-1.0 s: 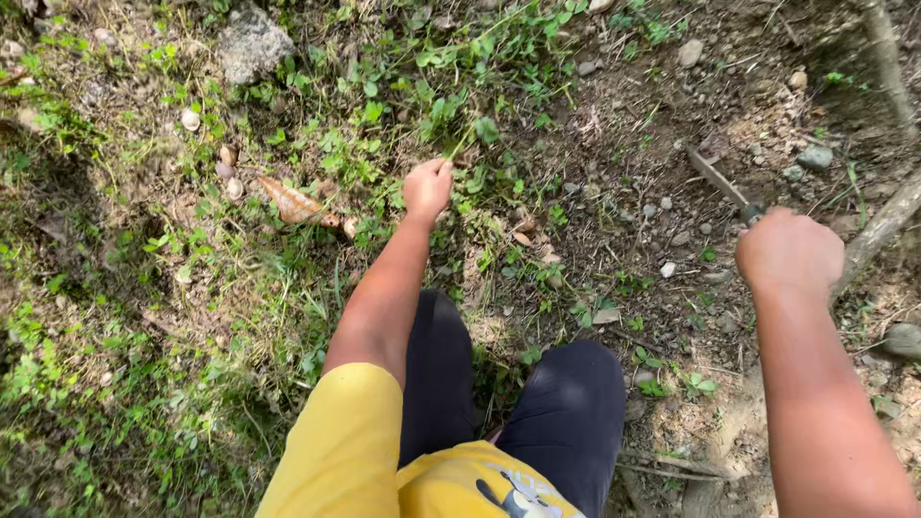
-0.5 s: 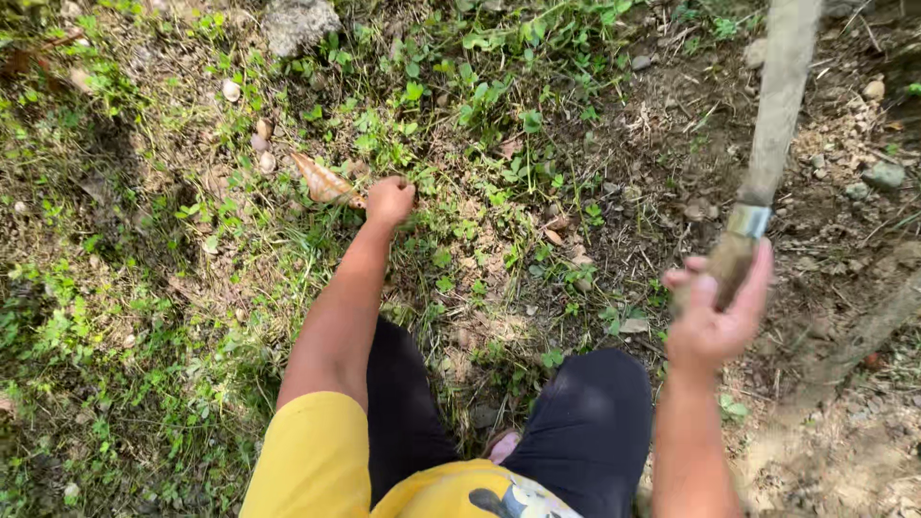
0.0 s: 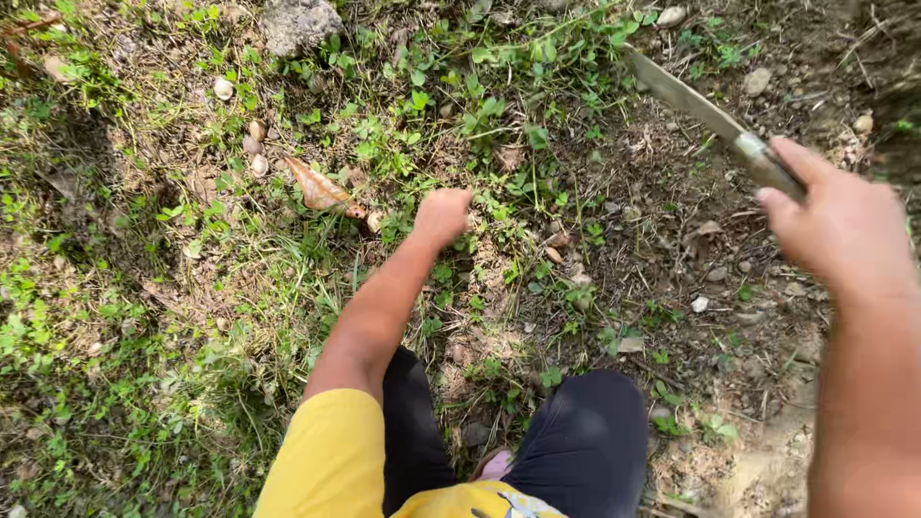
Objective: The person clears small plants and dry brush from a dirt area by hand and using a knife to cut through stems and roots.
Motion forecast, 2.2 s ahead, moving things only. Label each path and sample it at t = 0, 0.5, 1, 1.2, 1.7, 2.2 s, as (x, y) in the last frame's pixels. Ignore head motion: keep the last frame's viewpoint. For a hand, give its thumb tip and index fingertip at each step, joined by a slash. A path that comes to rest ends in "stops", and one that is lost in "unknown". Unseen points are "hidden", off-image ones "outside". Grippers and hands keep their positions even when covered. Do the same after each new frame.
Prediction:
knife with wooden handle: (722, 125) (733, 132) (722, 144) (720, 137) (719, 129) (724, 123)
small leafy weed clump: (481, 112) (481, 112) (465, 109) (421, 217) hidden hidden
left hand: (462, 207)/(467, 202) (502, 133)/(505, 98) (476, 153)/(472, 156) (409, 230)/(403, 234) (421, 172)/(430, 145) (388, 174)/(383, 176)
right hand: (755, 197)/(774, 150) (771, 164)/(788, 139) (744, 193)/(769, 179) (743, 177)/(765, 157) (747, 159)/(772, 144) (759, 154)/(780, 144)

